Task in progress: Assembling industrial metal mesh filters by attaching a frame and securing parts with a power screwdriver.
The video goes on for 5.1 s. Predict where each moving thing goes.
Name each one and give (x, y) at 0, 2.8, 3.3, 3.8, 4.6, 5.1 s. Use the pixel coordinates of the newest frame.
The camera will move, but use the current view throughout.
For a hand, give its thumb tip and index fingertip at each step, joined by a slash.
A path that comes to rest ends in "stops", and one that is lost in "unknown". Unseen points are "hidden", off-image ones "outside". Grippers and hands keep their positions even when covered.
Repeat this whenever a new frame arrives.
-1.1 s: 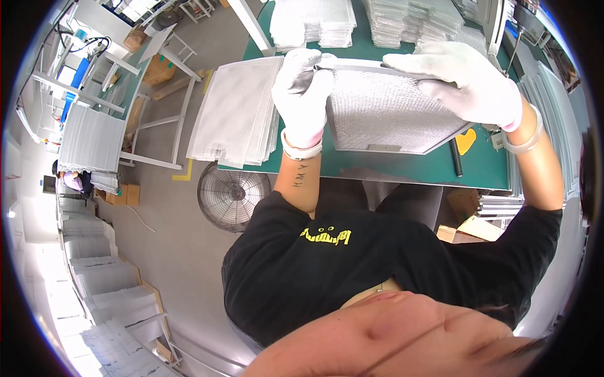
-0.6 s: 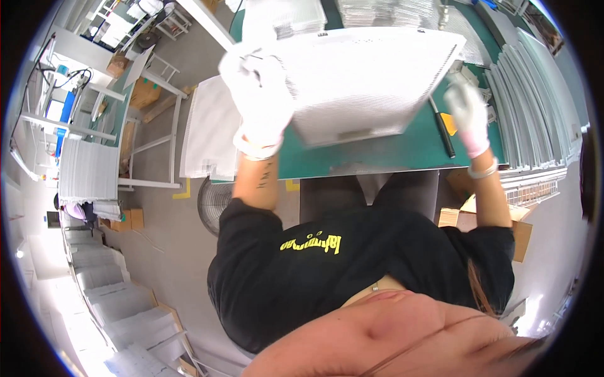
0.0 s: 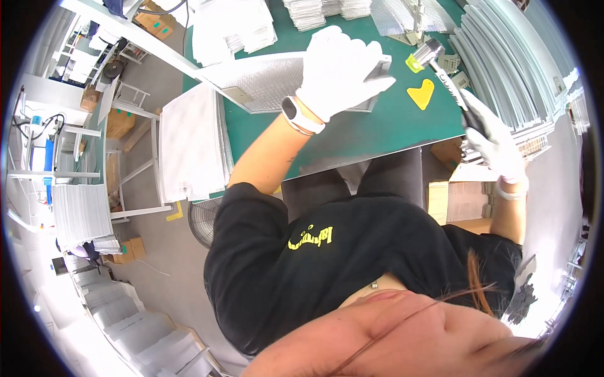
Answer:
framed metal mesh filter: (288, 83) (295, 78) (291, 76) (267, 94) (306, 141) (347, 166)
black-handled mallet: (451, 90) (417, 101) stops
power screwdriver with gray screw feeder: hidden hidden (400, 11) (383, 12) (403, 5) (423, 8)
left hand: (389, 75)/(379, 54) (390, 61)/(384, 59) (393, 65)/(388, 64) (391, 70)/(387, 62) (322, 211)/(323, 205) (316, 136)/(314, 126)

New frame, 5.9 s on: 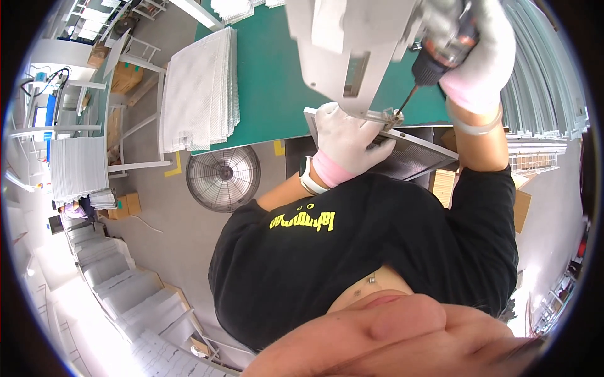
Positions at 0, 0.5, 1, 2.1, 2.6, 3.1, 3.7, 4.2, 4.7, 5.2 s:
power screwdriver with gray screw feeder: (444, 45) (454, 17) hidden outside stops
notched metal mesh sheet: (198, 90) (198, 90) (198, 90) (198, 90) (198, 90) (193, 94) (190, 97) (181, 89) (330, 81) (339, 65)
left hand: (385, 140)/(388, 117) (390, 150)/(393, 131) (387, 124)/(379, 110) (224, 116)/(195, 112) (211, 123)/(179, 115) (194, 132)/(167, 127) (201, 143)/(172, 143) (168, 150)/(158, 145) (305, 38)/(291, 33) outside
right hand: (512, 21)/(481, 12) (444, 50)/(386, 27) unknown

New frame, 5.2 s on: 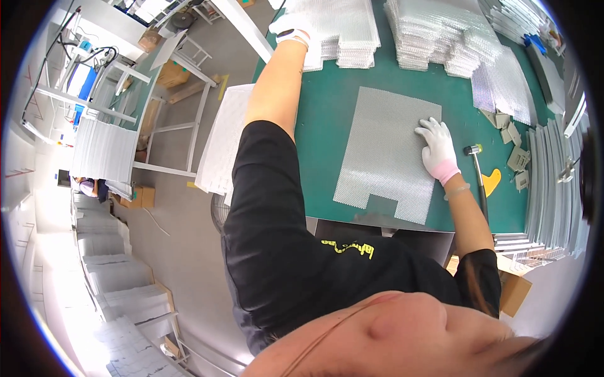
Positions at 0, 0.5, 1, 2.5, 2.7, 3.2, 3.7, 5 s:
notched metal mesh sheet: (335, 21) (322, 34) (356, 131) (385, 144) (384, 144) (390, 143) stops
left hand: (304, 24)/(285, 14) (263, 54)/(268, 45) (317, 182)/(314, 166) (346, 172)/(331, 152) (346, 171)/(330, 151) (350, 178)/(349, 151) (360, 163)/(351, 133) outside
right hand: (427, 143)/(416, 128) (428, 131)/(415, 115) (428, 182)/(447, 143) (418, 193)/(427, 175) (417, 192)/(426, 175) (435, 170)/(441, 155) (467, 8)/(468, 7) (484, 7)/outside

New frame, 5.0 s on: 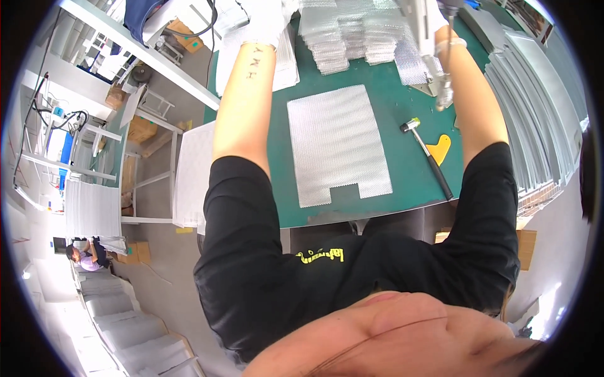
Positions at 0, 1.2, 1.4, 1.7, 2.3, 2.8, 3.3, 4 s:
notched metal mesh sheet: (351, 14) (342, 144) (342, 144) (341, 143) (344, 144) (344, 144) (344, 144) hidden
notched metal mesh sheet: (252, 67) (252, 67) (252, 67) (252, 67) (252, 67) (242, 65) (264, 90) (336, 142)
left hand: outside (321, 181)/(296, 158) (321, 182)/(298, 159) (320, 181)/(301, 159) (307, 153)/(289, 130) (215, 97)/(223, 92) (226, 106)/(229, 96) (323, 174)/(299, 147)
right hand: outside (381, 176)/(384, 154) (381, 176)/(384, 153) (380, 174)/(384, 153) (309, 81)/(307, 68) (275, 33)/(277, 31) (327, 114)/(315, 95) (386, 162)/(402, 125)

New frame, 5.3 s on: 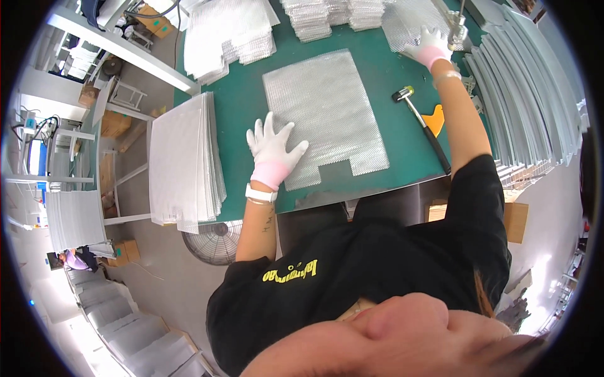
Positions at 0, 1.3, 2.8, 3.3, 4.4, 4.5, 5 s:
notched metal mesh sheet: (415, 21) (377, 96) (324, 120) (327, 140) (332, 148) stops
left hand: (304, 147)/(288, 122) (314, 159)/(307, 130) (300, 155)/(288, 127) (322, 206)/(314, 181) (323, 206)/(331, 204) (324, 206)/(331, 204) (336, 206)/(343, 205)
right hand: (411, 45)/(426, 32) (437, 164)/(446, 144) (410, 79)/(408, 68) (431, 53)/(427, 50) (354, 203)/(347, 208) stops

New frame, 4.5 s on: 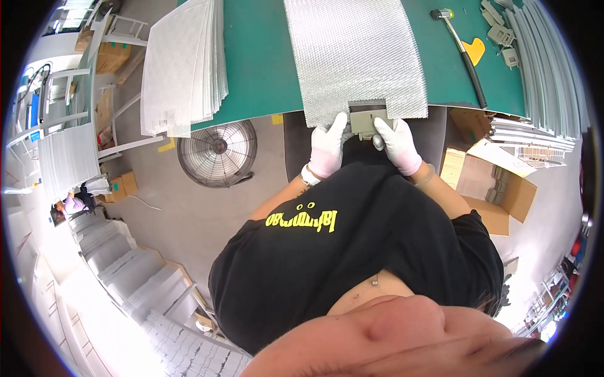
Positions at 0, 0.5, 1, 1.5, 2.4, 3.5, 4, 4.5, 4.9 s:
notched metal mesh sheet: (357, 54) (357, 54) (355, 53) (357, 52) (366, 67) (374, 32) (374, 32) (374, 32) (356, 46)
gray plastic latch: (368, 123) (367, 121) (368, 126) (378, 117) (418, 122) (387, 81) (387, 81) (387, 81) (348, 106)
aluminum frame strip: hidden hidden hidden hidden hidden (519, 140) (414, 137) (376, 183) (422, 121)
left hand: (341, 115)/(349, 115) (354, 118)/(361, 120) (354, 119)/(366, 123) (369, 138)/(380, 121) (396, 115)/(407, 90) (407, 155)/(415, 147) (245, 110)/(291, 112) (305, 64)/(295, 39) (393, 109)/(409, 107)
right hand: (375, 118)/(367, 128) (372, 120)/(368, 123) (393, 110)/(385, 117) (373, 118)/(357, 122) (406, 109)/(399, 108) (486, 143)/(485, 139) (520, 152)/(516, 146) (506, 33)/(491, 22) (425, 86)/(415, 79)

